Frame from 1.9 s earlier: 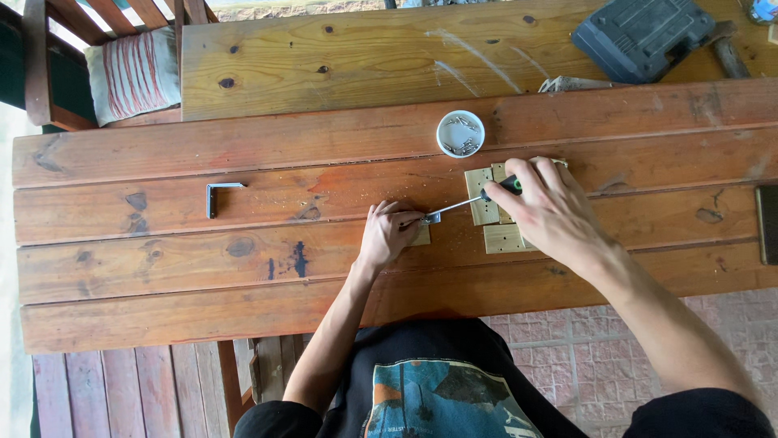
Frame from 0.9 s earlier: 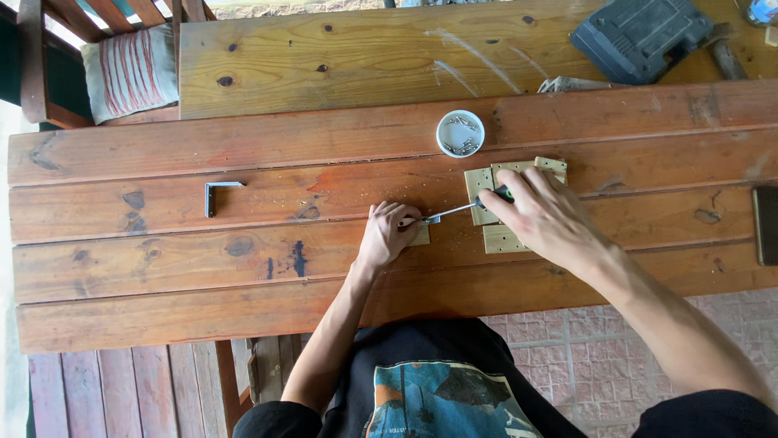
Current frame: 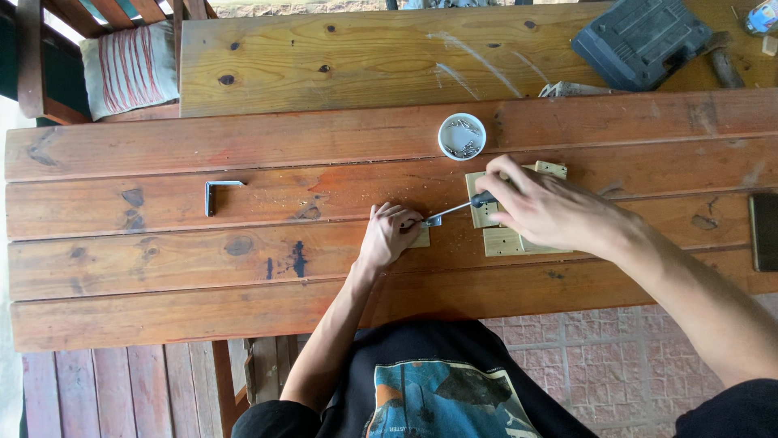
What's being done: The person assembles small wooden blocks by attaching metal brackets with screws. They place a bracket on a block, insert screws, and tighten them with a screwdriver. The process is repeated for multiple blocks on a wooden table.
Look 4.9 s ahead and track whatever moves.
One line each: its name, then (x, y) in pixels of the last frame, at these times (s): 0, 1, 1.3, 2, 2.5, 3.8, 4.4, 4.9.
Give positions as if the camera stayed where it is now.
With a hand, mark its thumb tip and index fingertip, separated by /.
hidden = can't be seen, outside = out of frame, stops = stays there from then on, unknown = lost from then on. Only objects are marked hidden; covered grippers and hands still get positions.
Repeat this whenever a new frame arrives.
screwdriver with black and green handle: (469, 203) (468, 203) (470, 205) (461, 212) (469, 208) (468, 212) (462, 216) (454, 212)
right hand: (495, 215)/(482, 187) (488, 203)/(481, 190) (491, 213)/(479, 189) (475, 221)/(471, 190) (475, 209)/(492, 179) (466, 215)/(493, 190) (466, 216)/(477, 201) (476, 209)/(477, 204)

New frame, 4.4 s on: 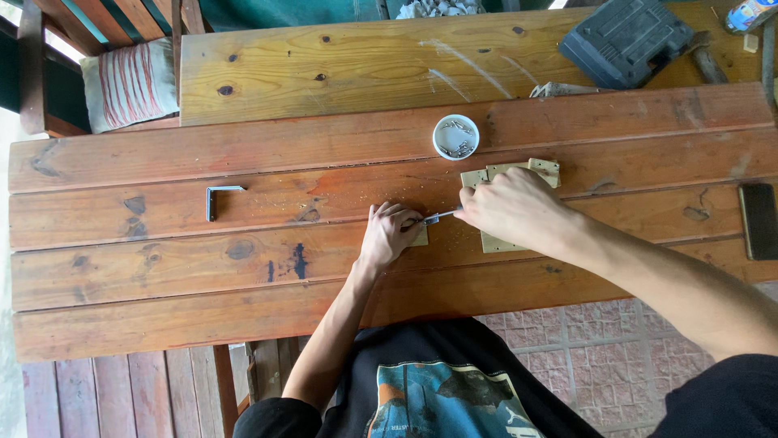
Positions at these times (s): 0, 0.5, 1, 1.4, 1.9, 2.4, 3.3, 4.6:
right hand: (463, 210)/(472, 195) (472, 203)/(473, 199) (480, 211)/(475, 203) (474, 205)/(479, 204) (476, 207)/(472, 206) (478, 207)/(466, 199) (495, 202)/(476, 193) (477, 196)/(474, 192)

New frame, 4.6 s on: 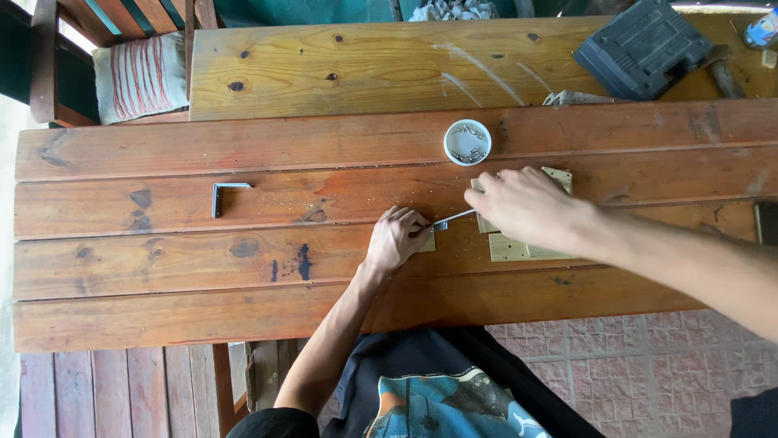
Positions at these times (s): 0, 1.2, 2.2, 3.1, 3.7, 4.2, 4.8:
screwdriver with black and green handle: (470, 212) (456, 212) (468, 215) (453, 210) (460, 215) (469, 219) (466, 210)
right hand: (489, 204)/(486, 199) (481, 211)/(479, 207) (478, 200)/(493, 211) (474, 197)/(477, 199) (486, 214)/(489, 210) (483, 220)/(477, 194) (481, 206)/(490, 205)

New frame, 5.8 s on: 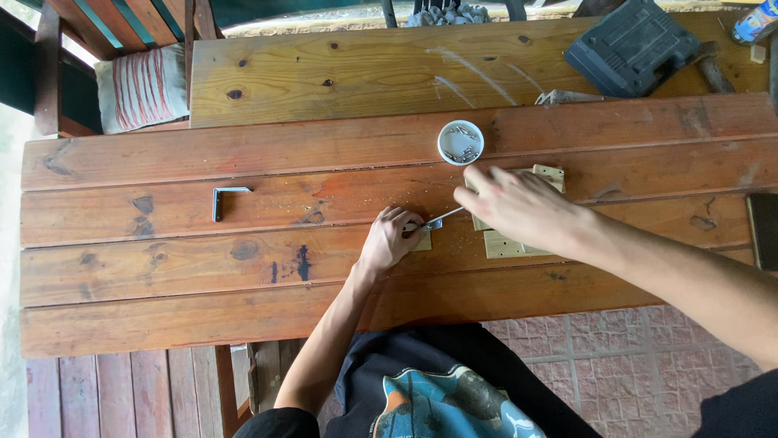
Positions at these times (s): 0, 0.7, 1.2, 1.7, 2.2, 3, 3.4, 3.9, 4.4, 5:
right hand: (483, 203)/(471, 196) (479, 221)/(472, 194) (471, 201)/(478, 202) (473, 213)/(469, 207) (476, 210)/(484, 208) (484, 220)/(469, 198) (469, 215)/(469, 194) (468, 220)/(471, 211) (469, 211)/(475, 208) (474, 215)/(474, 209)

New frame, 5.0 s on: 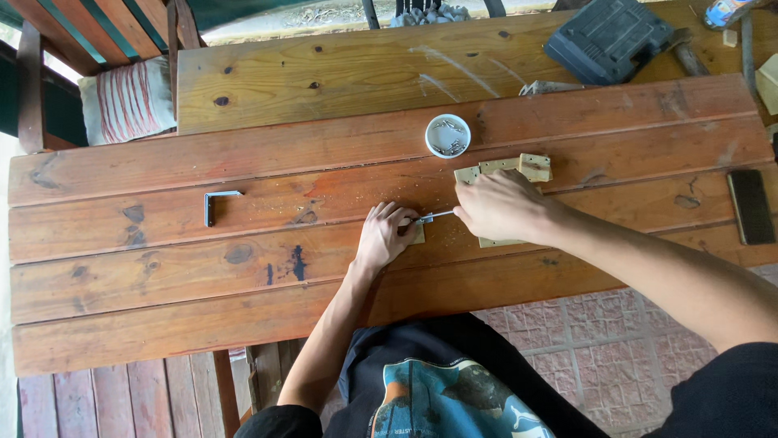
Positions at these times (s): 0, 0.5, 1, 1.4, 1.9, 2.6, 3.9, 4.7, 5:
screwdriver with black and green handle: (453, 212) (447, 205) (433, 196) (447, 201) (442, 197) (446, 223) (427, 218) stops
small wooden block with holes: (412, 234) (412, 234) (411, 235) (411, 235) (412, 235) (370, 244) (350, 244) (334, 246) (341, 245)
metal corner bracket: (425, 219) (426, 220) (426, 220) (426, 220) (425, 221) (377, 231) (366, 231) hidden hidden
rectangular wooden block with holes: (468, 180) (468, 180) (468, 180) (468, 180) (468, 180) (468, 180) (423, 211) (342, 234) (350, 234)
left hand: (415, 224)/(415, 218) (415, 224)/(412, 218) (415, 225)/(413, 218) (414, 224)/(412, 217) (414, 226)/(412, 218) (372, 237)/(370, 228) (342, 267)/(332, 231) (345, 264)/(333, 228) (353, 265)/(337, 224)
right hand: (463, 204)/(463, 199) (459, 193)/(462, 194) (462, 204)/(457, 198) (470, 212)/(462, 198) (460, 205)/(466, 203) (457, 253)/(464, 246) (437, 236)/(436, 210) (385, 253)/(373, 235) (385, 254)/(374, 236)

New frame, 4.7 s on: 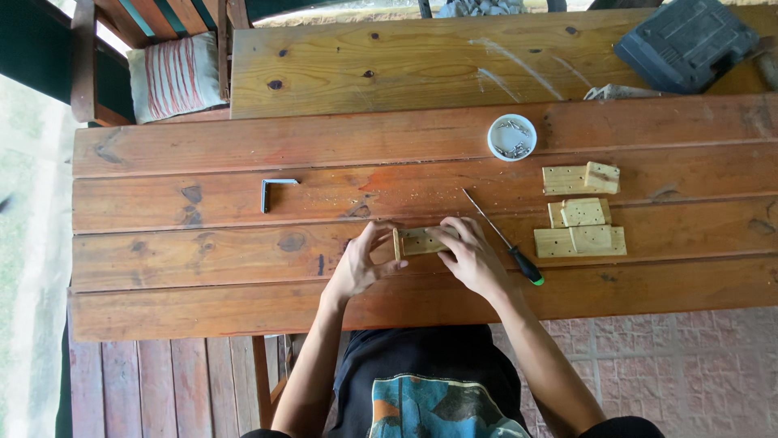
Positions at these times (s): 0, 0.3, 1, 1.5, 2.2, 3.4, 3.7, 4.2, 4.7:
small wooden block with holes: (396, 245) (402, 244) (396, 245) (398, 245) (419, 239) (400, 242) stops
rectangular wooden block with holes: (427, 240) (436, 241) (445, 236) (448, 236) (487, 230) (450, 232) (448, 233) (442, 233) (440, 234)
small metal screw: hidden hidden hidden hidden hidden (458, 214) (441, 226) (437, 229) (435, 230)
left hand: (406, 264)/(396, 226) (413, 266)/(400, 223) (410, 263)/(402, 227) (413, 262)/(408, 226) (435, 255)/(430, 221) (412, 259)/(410, 225) stops
right hand: (440, 254)/(431, 235) (441, 255)/(431, 236) (442, 255)/(432, 233) (442, 255)/(433, 233) (515, 155)/(512, 151) (461, 215)/(459, 213) (449, 224)/(440, 218) (439, 227)/(437, 218) (436, 226)/(432, 220)

